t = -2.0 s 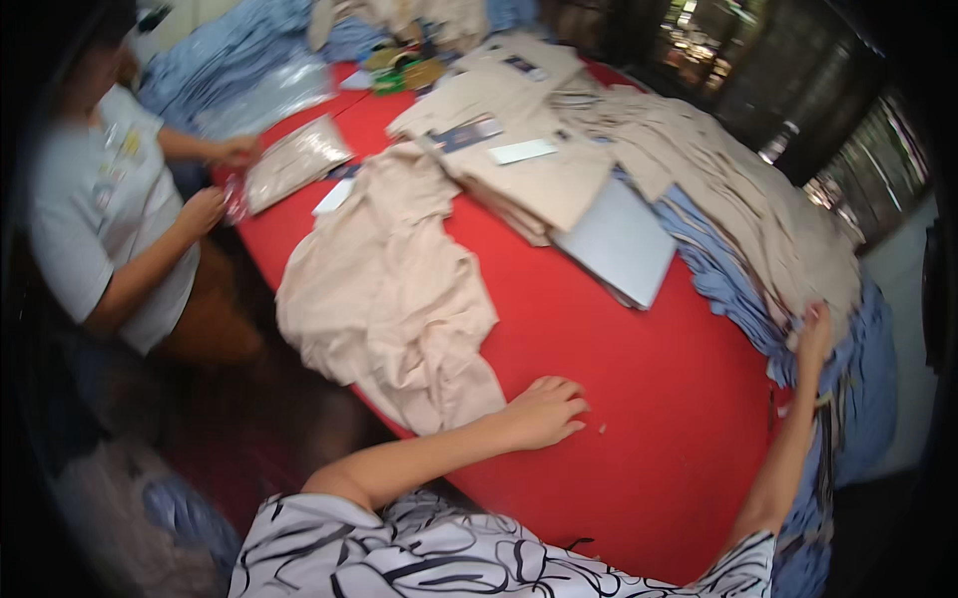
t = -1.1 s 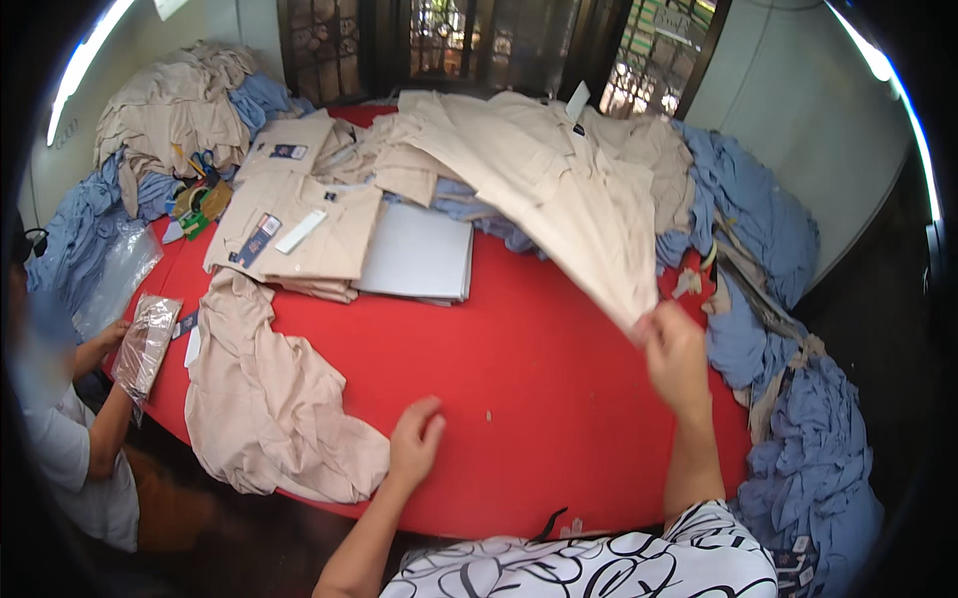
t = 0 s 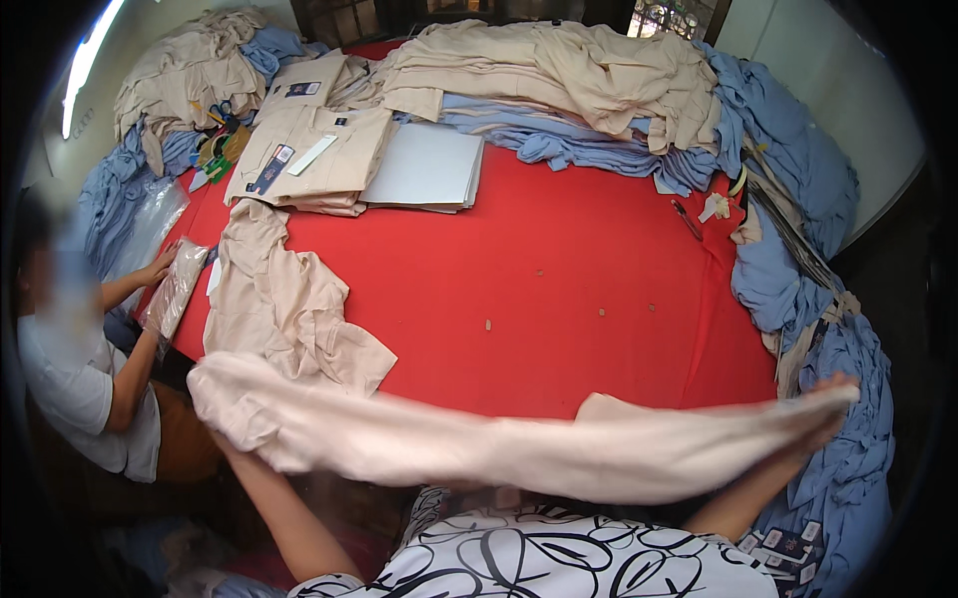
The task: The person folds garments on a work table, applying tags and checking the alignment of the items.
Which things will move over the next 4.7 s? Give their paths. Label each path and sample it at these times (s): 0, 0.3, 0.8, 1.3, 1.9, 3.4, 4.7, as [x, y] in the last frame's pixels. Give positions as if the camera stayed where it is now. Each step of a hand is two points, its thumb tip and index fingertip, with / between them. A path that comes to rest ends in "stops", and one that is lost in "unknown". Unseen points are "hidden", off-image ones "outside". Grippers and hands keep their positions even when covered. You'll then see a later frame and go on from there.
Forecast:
beige long-sleeved shirt with hang tags: [509, 448] [583, 344] [539, 352] [536, 365] [552, 320] [551, 347] [564, 322]
left hand: [220, 389]/[232, 366] [284, 145]/[263, 129] [398, 321]/[387, 320] [394, 268]/[378, 260] [460, 138]/[446, 120] [384, 424]/[373, 397] [438, 257]/[430, 229]
right hand: [832, 394]/[832, 374] [726, 213]/[735, 198] [640, 350]/[656, 325] [676, 321]/[678, 297] [679, 212]/[692, 204] [715, 453]/[719, 452] [707, 255]/[716, 249]

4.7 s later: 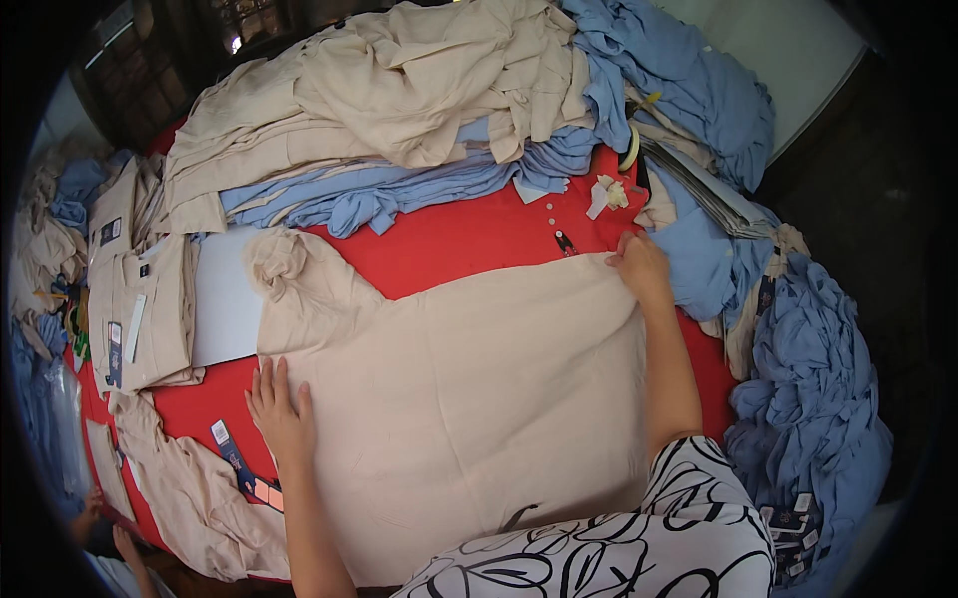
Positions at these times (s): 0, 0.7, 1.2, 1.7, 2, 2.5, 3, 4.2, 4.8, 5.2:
beige long-sleeved shirt with hang tags: [464, 404] [433, 420] [476, 415] [461, 422] [483, 418] [476, 388] [476, 388] [476, 388] [476, 388] [461, 387]
grey cardboard insert sheet: [711, 191] [711, 191] [711, 191] [711, 191] [711, 191] [711, 191] [693, 168] [359, 463] [353, 484] [366, 468]
red-handled thread snips: [564, 244] [549, 221] [562, 221] [575, 222] stops
left hand: [301, 390]/[279, 362] [522, 388]/[528, 367] [575, 254]/[571, 220] [356, 350]/[359, 325] [366, 367]/[357, 332] [354, 377]/[337, 342] [342, 408]/[321, 381] [276, 533]/[274, 525] [301, 508]/[288, 492] [373, 488]/[327, 460]
right hand: [614, 257]/[624, 246] [557, 246]/[563, 231] [602, 223]/[599, 219] [581, 420]/[578, 396] [681, 303]/[678, 298] [654, 272]/[663, 254] [720, 187]/[723, 186] [371, 404]/[351, 390] [373, 414]/[352, 399] [357, 378]/[342, 356]

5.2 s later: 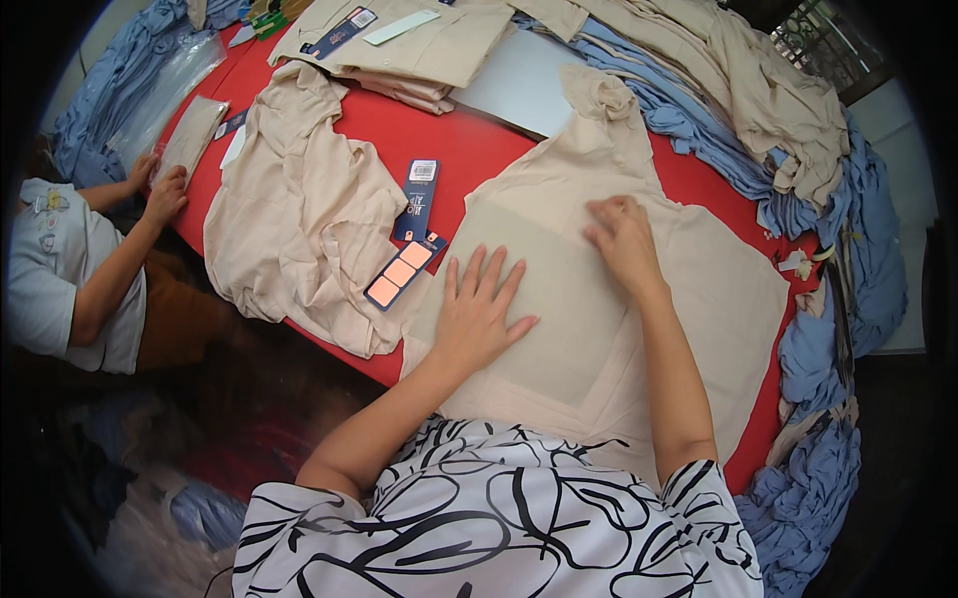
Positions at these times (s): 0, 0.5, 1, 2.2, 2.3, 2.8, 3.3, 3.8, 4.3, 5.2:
beige long-sleeved shirt with hang tags: [614, 306] [581, 324] [589, 353] [586, 358] [594, 358] [598, 354] [589, 351] [592, 358] [592, 352] [636, 294]
grey cardboard insert sheet: [542, 299] [545, 352] [568, 390] [568, 390] [568, 390] [568, 390] [568, 390] [568, 390] [568, 390] hidden
left hand: [532, 320]/[520, 264] [527, 327]/[515, 274] [504, 307]/[496, 252] [470, 315]/[493, 291] [463, 312]/[486, 294] [482, 323]/[490, 308] [492, 332]/[498, 289] [479, 325]/[483, 304] [509, 278]/[492, 294] [537, 279]/[541, 266]
right hand: [599, 226]/[600, 202] [634, 275]/[615, 265] [593, 274]/[576, 260] [746, 369]/[764, 365] [711, 367]/[726, 350] [594, 484]/[580, 478] [661, 386]/[680, 368] [523, 472]/[542, 459] [610, 380]/[587, 375] [717, 414]/[733, 400]

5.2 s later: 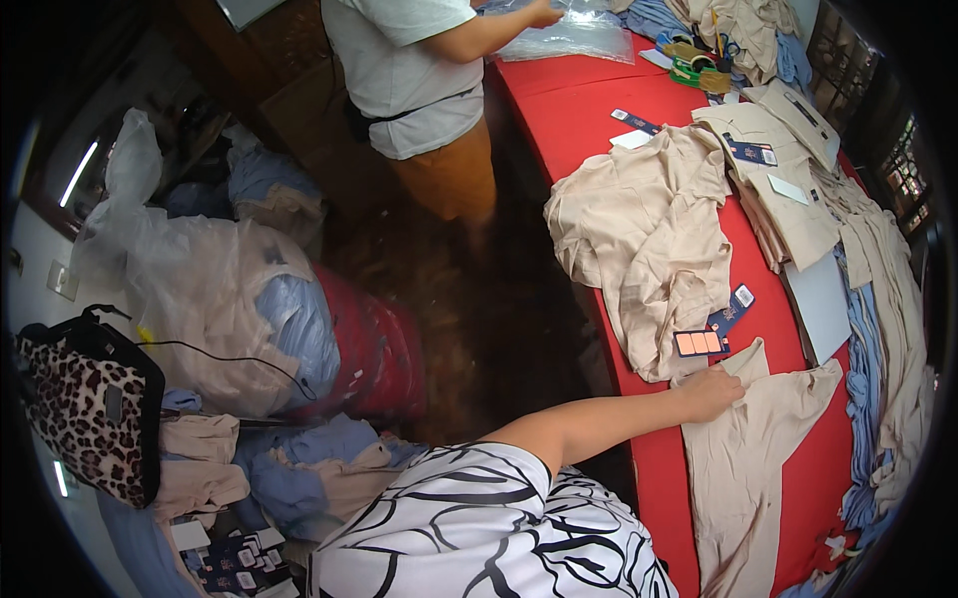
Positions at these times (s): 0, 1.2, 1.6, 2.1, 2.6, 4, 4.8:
beige long-sleeved shirt with hang tags: [741, 471] [731, 491] [735, 444] [751, 430] [736, 446] [729, 483] [736, 480]
left hand: [725, 403]/[734, 396] [719, 365]/[720, 351] [724, 383]/[726, 369] [728, 373]/[731, 366] [726, 374]/[732, 359] [718, 354]/[724, 348] [719, 503]/[749, 482]
right hand: [722, 591]/[736, 590] [743, 595]/[744, 597] [761, 568]/[762, 562] [812, 416]/[821, 403] [805, 366]/[831, 369] [733, 540]/[749, 516] [727, 561]/[740, 558]

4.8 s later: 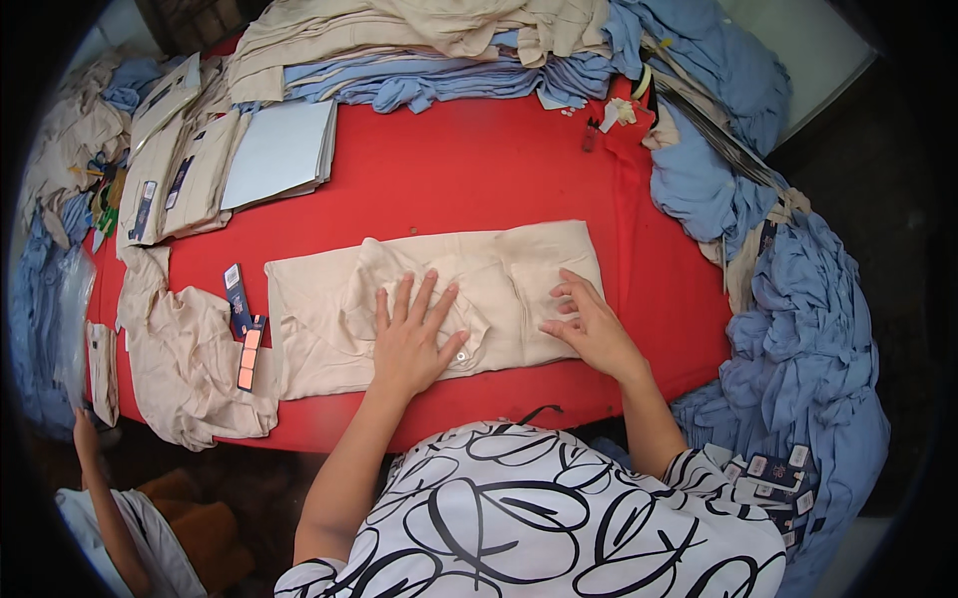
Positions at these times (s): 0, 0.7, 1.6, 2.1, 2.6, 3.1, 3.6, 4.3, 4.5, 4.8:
beige long-sleeved shirt with hang tags: [442, 306] [399, 310] [405, 301] [432, 310] [444, 308] [423, 293] [445, 312] [441, 323] [424, 345] [422, 356]
left hand: [464, 333]/[452, 287] [525, 288]/[516, 267] [333, 332]/[321, 328] [384, 373]/[371, 364] [353, 332]/[341, 328] [333, 251]/[342, 259] [371, 346]/[354, 338] [374, 353]/[351, 298] [318, 297]/[321, 243] [325, 251]/[334, 233]
right hand: [564, 314]/[572, 290] [567, 307]/[553, 293] [460, 237]/[477, 192] [436, 253]/[442, 214] [460, 403]/[472, 407] [493, 353]/[498, 346] [460, 420]/[494, 379] [487, 428]/[485, 410] [562, 386]/[558, 366] [509, 256]/[498, 247]

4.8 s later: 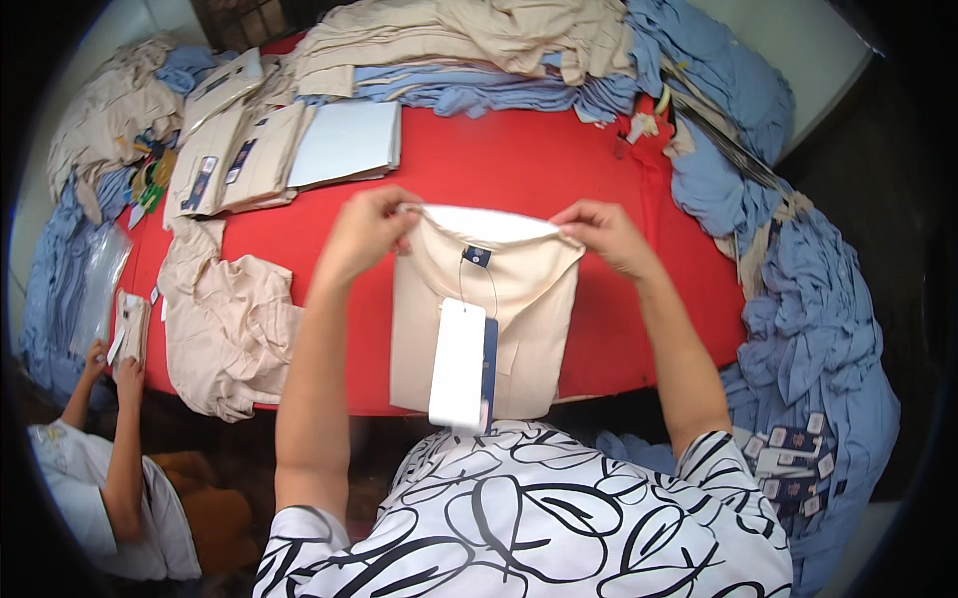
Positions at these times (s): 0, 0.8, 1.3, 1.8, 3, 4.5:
left hand: [408, 219]/[415, 207] [430, 252]/[405, 232] [482, 326]/[442, 284] [456, 407]/[441, 401] [476, 321]/[454, 300] [434, 228]/[439, 220]
right hand: [561, 231]/[551, 225] [524, 236]/[523, 240] [522, 232]/[522, 238] [521, 235]/[514, 238] [520, 236]/[516, 238] [549, 238]/[543, 230]

